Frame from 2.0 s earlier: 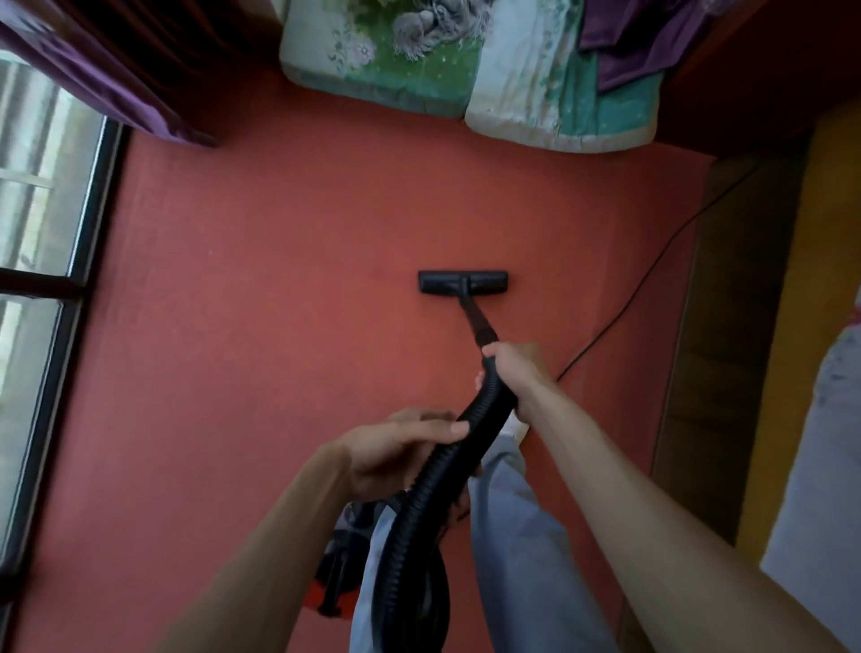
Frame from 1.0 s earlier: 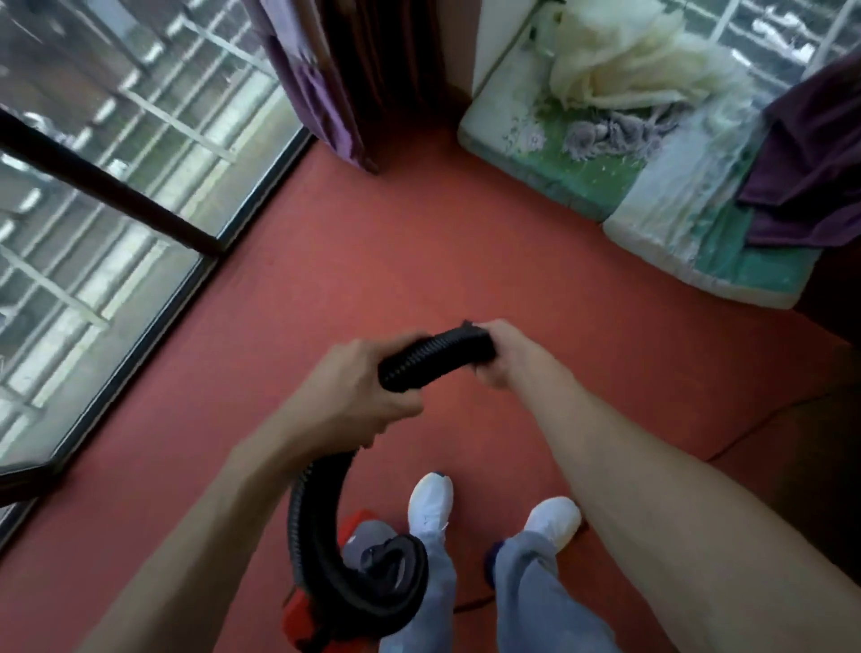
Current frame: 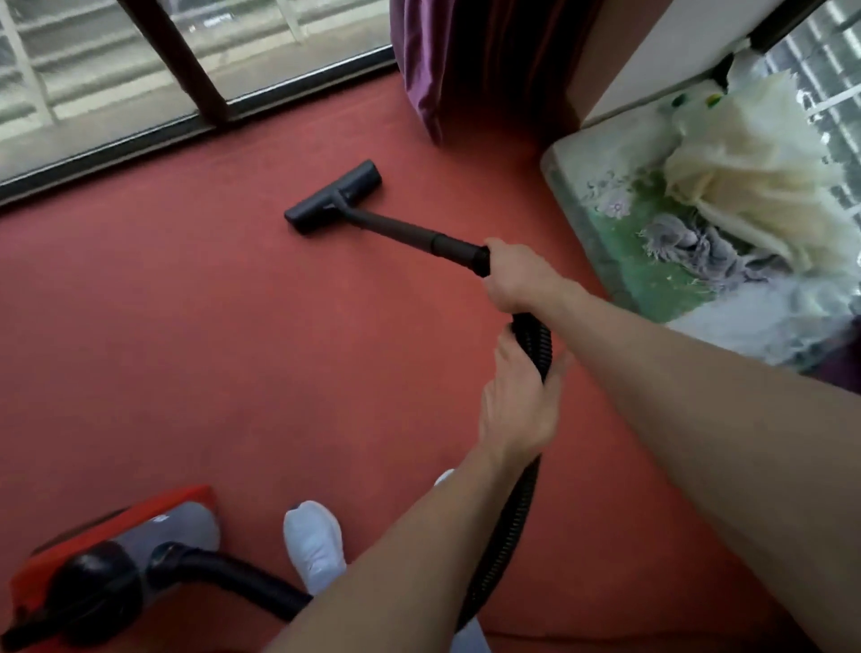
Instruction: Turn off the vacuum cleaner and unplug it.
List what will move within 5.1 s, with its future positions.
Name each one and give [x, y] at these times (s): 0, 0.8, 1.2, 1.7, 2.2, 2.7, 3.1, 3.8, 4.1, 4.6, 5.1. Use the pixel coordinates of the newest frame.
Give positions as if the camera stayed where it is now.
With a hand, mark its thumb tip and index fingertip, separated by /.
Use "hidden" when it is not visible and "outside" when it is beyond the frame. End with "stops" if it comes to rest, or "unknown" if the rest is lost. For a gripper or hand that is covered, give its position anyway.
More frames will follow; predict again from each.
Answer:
black vacuum hose with wand and floor nozzle: [500, 269] [476, 348] [487, 370] stops
left hand: [564, 350]/[521, 323] [497, 405]/[497, 401] [448, 378]/[453, 374] unknown
right hand: [488, 281]/[484, 264] [482, 364]/[486, 338] [500, 351]/[496, 343] [363, 227]/[421, 263] unknown

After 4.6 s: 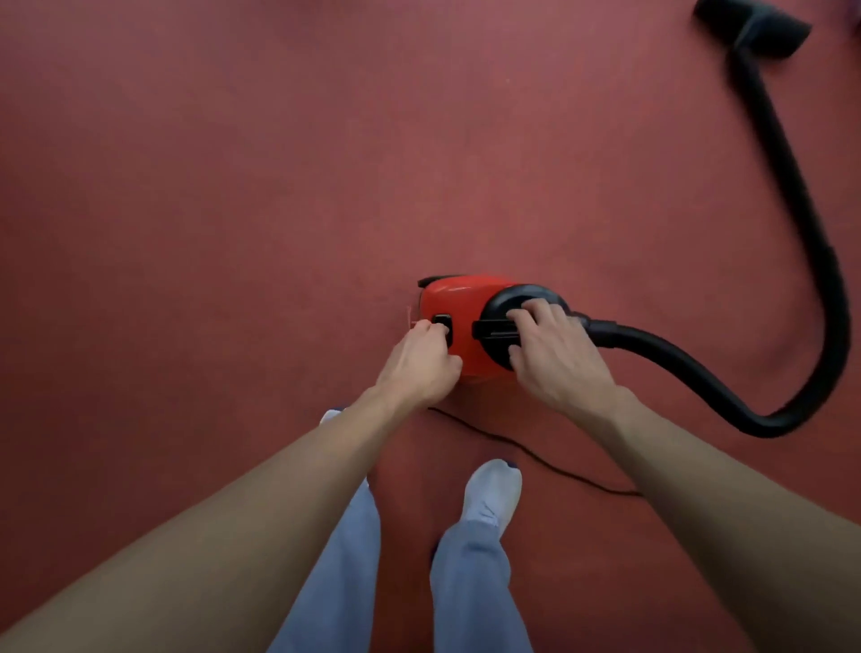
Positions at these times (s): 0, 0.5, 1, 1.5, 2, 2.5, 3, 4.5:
left hand: [446, 353]/[441, 329] [452, 361]/[445, 316] [458, 339]/[460, 336] unknown
right hand: [515, 343]/[515, 316] [493, 337]/[508, 326] [506, 333]/[515, 307] outside unknown

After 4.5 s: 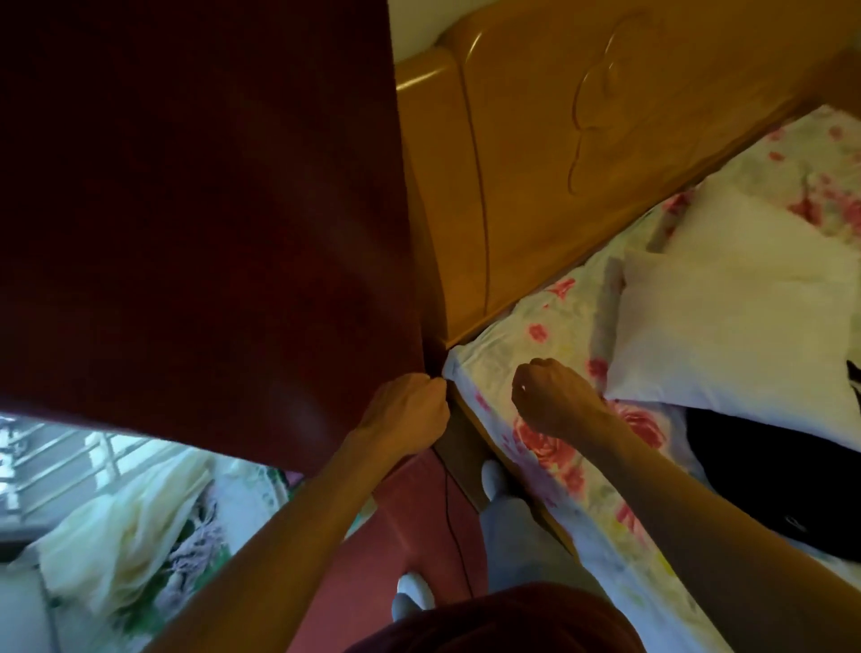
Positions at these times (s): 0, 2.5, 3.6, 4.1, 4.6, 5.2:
black power cord with plug: [451, 522] [430, 337] [490, 612] outside outside outside
left hand: [438, 388]/[431, 395] [446, 351]/[440, 348] [492, 640]/outside outside outside outside
right hand: [519, 381]/[525, 382] [406, 297]/[408, 300] [463, 517]/[469, 529] outside outside outside

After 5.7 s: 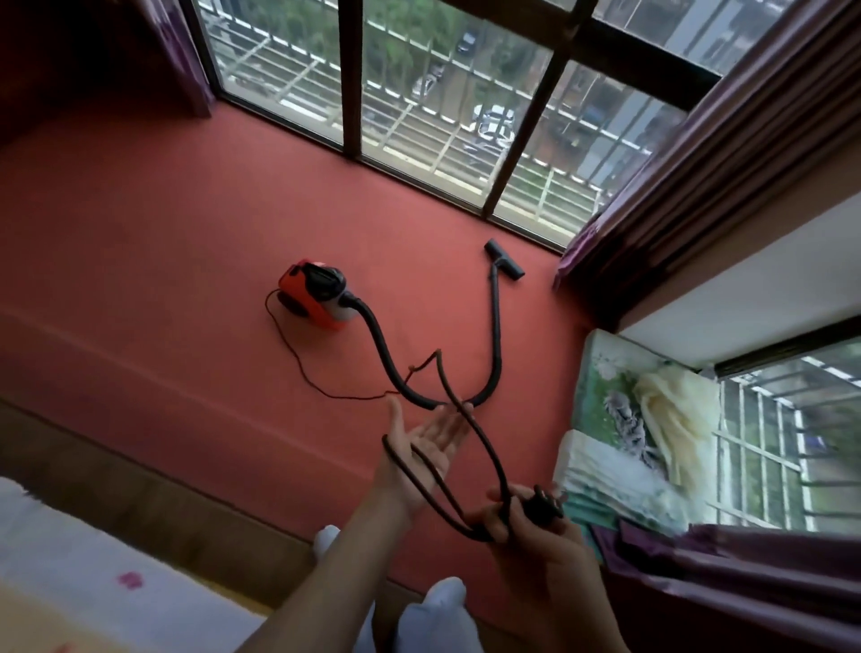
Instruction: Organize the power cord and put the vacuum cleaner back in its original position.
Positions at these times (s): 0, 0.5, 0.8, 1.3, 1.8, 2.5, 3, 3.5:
black power cord with plug: [457, 505] [442, 457] [492, 408] [460, 360] [352, 366] [225, 346] [266, 260] [360, 196]
left hand: [394, 392]/[456, 407] [386, 327]/[417, 353] [430, 310]/[454, 330] [437, 324]/[442, 329] [317, 403]/[341, 385] [153, 378]/[144, 365] unknown
right hand: [498, 497]/[479, 494] [486, 457]/[468, 452] [528, 411]/[546, 424] [493, 337]/[493, 346] [344, 318]/[342, 316] [288, 302]/[282, 291] [294, 213]/[271, 219] [399, 159]/[400, 153]

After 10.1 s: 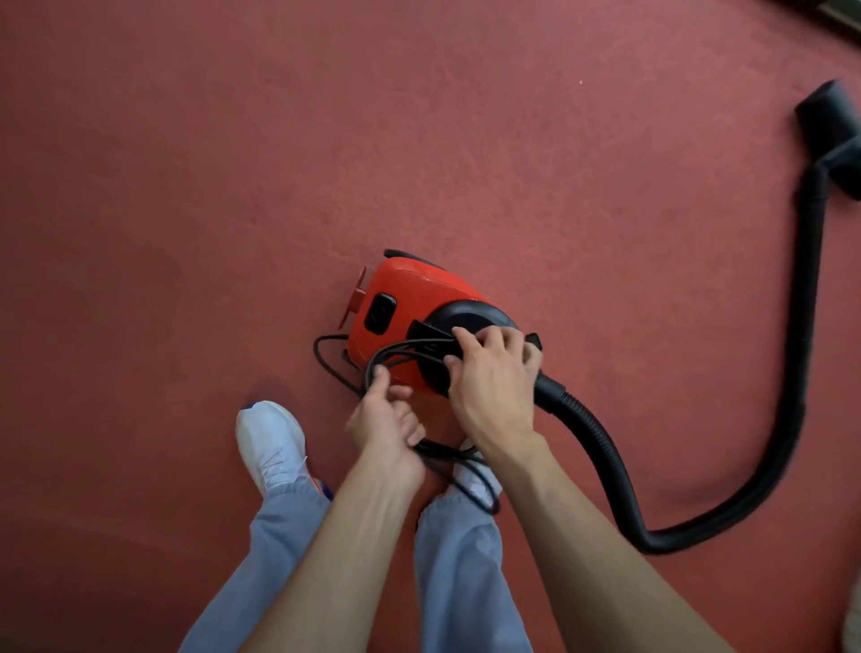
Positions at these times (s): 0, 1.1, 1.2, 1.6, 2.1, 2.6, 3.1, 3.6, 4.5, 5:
red canister vacuum cleaner: [430, 326] [441, 342] [447, 339] [547, 286] [592, 340] [626, 321] [615, 295] [612, 297] [566, 314] hidden
black vacuum hose with wand and floor nozzle: [788, 424] [788, 424] [788, 424] [788, 424] [788, 424] [788, 424] [673, 342] [722, 354] hidden hidden
black power cord with plug: [417, 404] [436, 387] [447, 382] [524, 305] [622, 326] [640, 320] [637, 280] [638, 276] [572, 280] hidden
left hand: [391, 368]/[406, 393] [454, 357]/[457, 359] [459, 355]/[463, 356] [574, 294]/[541, 294] [612, 346]/[599, 348] [630, 338]/[624, 352] [631, 302]/[617, 299] [628, 295]/[623, 283] [611, 303]/[589, 330] unknown
right hand: [453, 350]/[460, 325] [499, 430]/[491, 409] [501, 441]/[492, 423] [527, 404]/[499, 423] [541, 413]/[522, 445] [643, 379]/[636, 378] [610, 334]/[624, 344] [627, 373]/[627, 343] [734, 448]/[726, 445] unknown

